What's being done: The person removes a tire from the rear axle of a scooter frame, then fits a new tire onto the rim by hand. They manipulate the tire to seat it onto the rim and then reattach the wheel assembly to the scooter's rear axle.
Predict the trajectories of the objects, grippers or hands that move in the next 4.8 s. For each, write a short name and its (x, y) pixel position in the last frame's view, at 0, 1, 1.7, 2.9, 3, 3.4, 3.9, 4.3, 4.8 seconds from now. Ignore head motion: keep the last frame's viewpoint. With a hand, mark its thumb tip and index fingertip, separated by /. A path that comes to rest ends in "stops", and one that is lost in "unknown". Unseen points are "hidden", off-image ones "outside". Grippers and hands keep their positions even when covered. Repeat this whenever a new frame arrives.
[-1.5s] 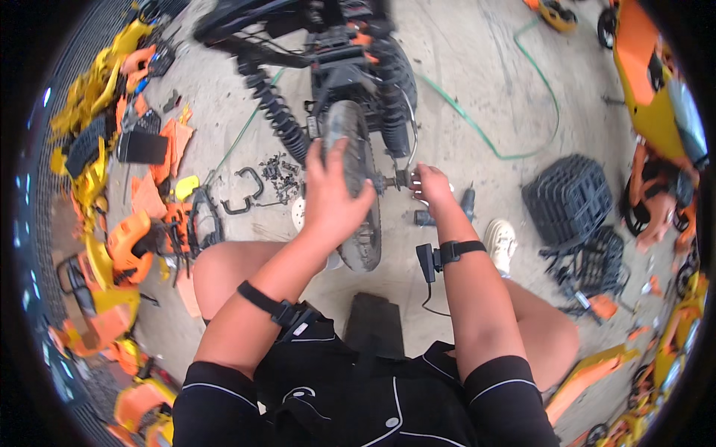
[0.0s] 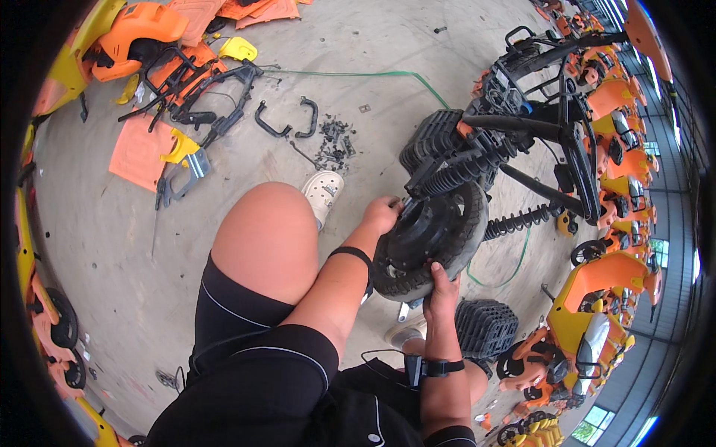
black scooter wheel with tire: (431, 238) (426, 243) (415, 246) stops
slotted silver axle plate: hidden hidden (380, 218) (372, 207) (374, 207) (339, 192) (325, 220) (325, 197) (320, 177)
left hand: (402, 204)/(398, 202) (395, 212)/(392, 204) (381, 208)/(379, 203) (373, 212)/(370, 205) (373, 211)/(371, 204) (343, 193)/(345, 191) (322, 234)/(317, 225) (328, 200)/(327, 199) (321, 179)/(319, 178)
right hand: (436, 264)/(444, 253) (437, 263)/(443, 252) (418, 260)/(424, 252) (411, 251)/(416, 246) (411, 251)/(415, 248) (413, 251)/(416, 250) (410, 247)/(414, 246) stops

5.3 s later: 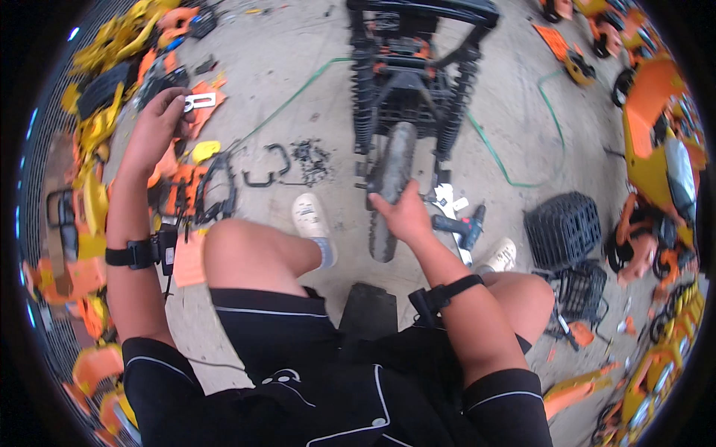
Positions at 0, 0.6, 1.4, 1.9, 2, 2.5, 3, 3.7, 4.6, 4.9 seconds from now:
black scooter wheel with tire: (392, 188) (397, 167) (397, 175) (392, 192) (392, 192) (396, 192) (394, 184) (393, 180) (401, 172) (402, 172)
slotted silver axle plate: (200, 101) (246, 166) (284, 214) stops
slotted silver axle plate: hidden hidden hidden hidden hidden hidden (440, 194) (443, 202) (437, 220) (446, 221)
left hand: (182, 97)/(192, 95) (284, 245)/(287, 248) (285, 249)/(286, 249) (199, 132)/(207, 110) (243, 108)/(251, 80) (392, 198)/(368, 186) (403, 203)/(367, 166) (401, 207)/(366, 171) (416, 219)/(382, 178) (431, 209)/(398, 176)
right hand: (374, 198)/(408, 186) (398, 201)/(420, 187) (395, 204)/(417, 190) (403, 222)/(422, 216) (418, 241)/(429, 235) (435, 244)/(441, 239) (427, 211)/(435, 193) (438, 212)/(444, 197) (435, 223)/(438, 228) (439, 236)/(449, 227)

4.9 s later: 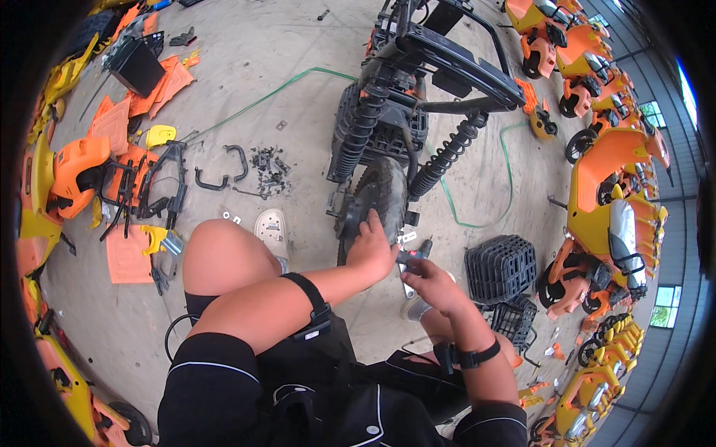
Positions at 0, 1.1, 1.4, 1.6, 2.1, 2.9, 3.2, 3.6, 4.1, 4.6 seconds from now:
black scooter wheel with tire: (375, 209) (374, 213) (371, 223) (369, 218) (371, 211) (378, 208) (381, 210) (382, 211) stops
left hand: (397, 248)/(369, 211) (378, 213)/(368, 226) (384, 213)/(379, 214) (381, 217)/(371, 214) (386, 228)/(368, 229) (397, 243)/(389, 230) (385, 259)/(375, 257) (336, 237)/(335, 238) (340, 229)/(339, 226) (342, 225)/(346, 223)
right hand: (403, 275)/(409, 265) (365, 250)/(378, 242) (374, 235)/(382, 232) (368, 245)/(385, 232) (369, 260)/(390, 234) (397, 244)/(417, 230) (399, 241)/(423, 224) (396, 236)/(423, 223) (400, 246)/(427, 227) (400, 247)/(425, 226)

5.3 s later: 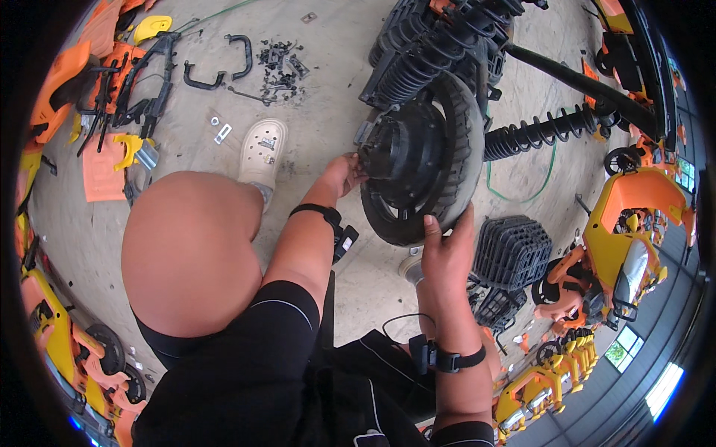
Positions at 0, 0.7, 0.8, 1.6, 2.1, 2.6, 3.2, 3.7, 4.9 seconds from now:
black scooter wheel with tire: (423, 158) (417, 159) (410, 156) (414, 157) (407, 152) (417, 158) (420, 182) (416, 180) (415, 174)
round black drum brake plate: (380, 150) (368, 148) (360, 143) (371, 138) (369, 127) (360, 129) (356, 138) (349, 134) (347, 131)
left hand: (356, 154)/(365, 153) (349, 150)/(362, 154) (344, 147)/(355, 150) (380, 164)/(352, 134) (374, 147)/(360, 134) (371, 148)/(361, 132) (357, 161)/(353, 139) (343, 164)/(338, 136) (345, 159)/(336, 133)
right hand: (429, 218)/(469, 201) (410, 225)/(458, 209) (400, 224)/(448, 205) (405, 215)/(441, 206) (385, 207)/(403, 184) (386, 199)/(404, 181) (406, 180)/(414, 184) (402, 178)/(414, 187) (394, 179)/(420, 175)

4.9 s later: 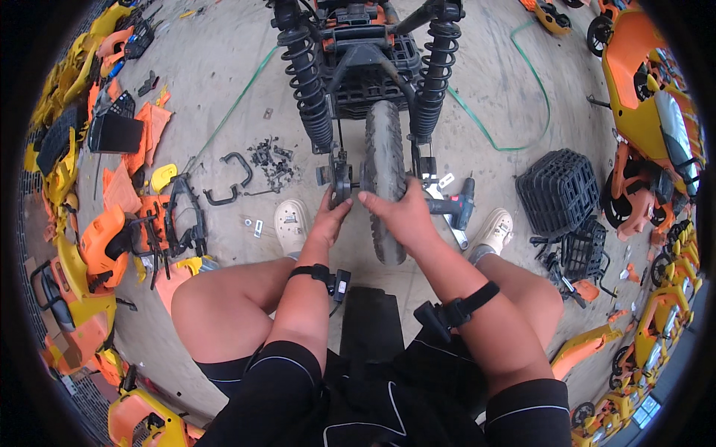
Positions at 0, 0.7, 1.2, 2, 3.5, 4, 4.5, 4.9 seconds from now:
black scooter wheel with tire: (385, 181) (385, 182) (387, 177) (375, 175) (361, 178) (363, 176) (370, 182) (378, 186)
round black drum brake plate: (341, 179) (337, 180) (349, 176) (339, 173) (323, 176) (294, 169) (297, 163) hidden
left hand: (350, 201)/(337, 185) (352, 197)/(341, 183) (360, 192)/(354, 182) (353, 197)/(354, 188) (345, 172)/(351, 169) (331, 172)/(330, 171) (314, 177)/(319, 178) (339, 204)/(353, 202)
right hand: (363, 195)/(396, 179) (365, 229)/(386, 204) (367, 214)/(387, 191) (348, 196)/(381, 181) (344, 181)/(371, 173) (356, 187)/(380, 182) (363, 216)/(386, 206) (356, 231)/(382, 219)

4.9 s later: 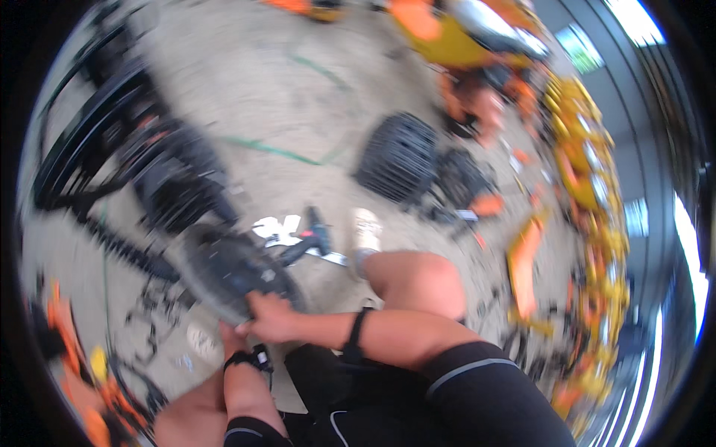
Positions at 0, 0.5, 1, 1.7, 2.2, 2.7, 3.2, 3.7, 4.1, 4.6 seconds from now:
black scooter wheel with tire: (237, 275) (245, 279) (436, 310) (388, 299) (255, 284) (251, 285) (262, 306) (262, 301) (269, 314) (264, 325)
right hand: (241, 330)/(255, 304) (222, 319)/(221, 299) (456, 320)/(454, 324) (417, 310)/(417, 312) (236, 348)/(231, 314) (243, 339)/(247, 310) (277, 348)/(280, 318) (268, 321)/(272, 284) (291, 333)/(293, 290) (313, 342)/(300, 311)

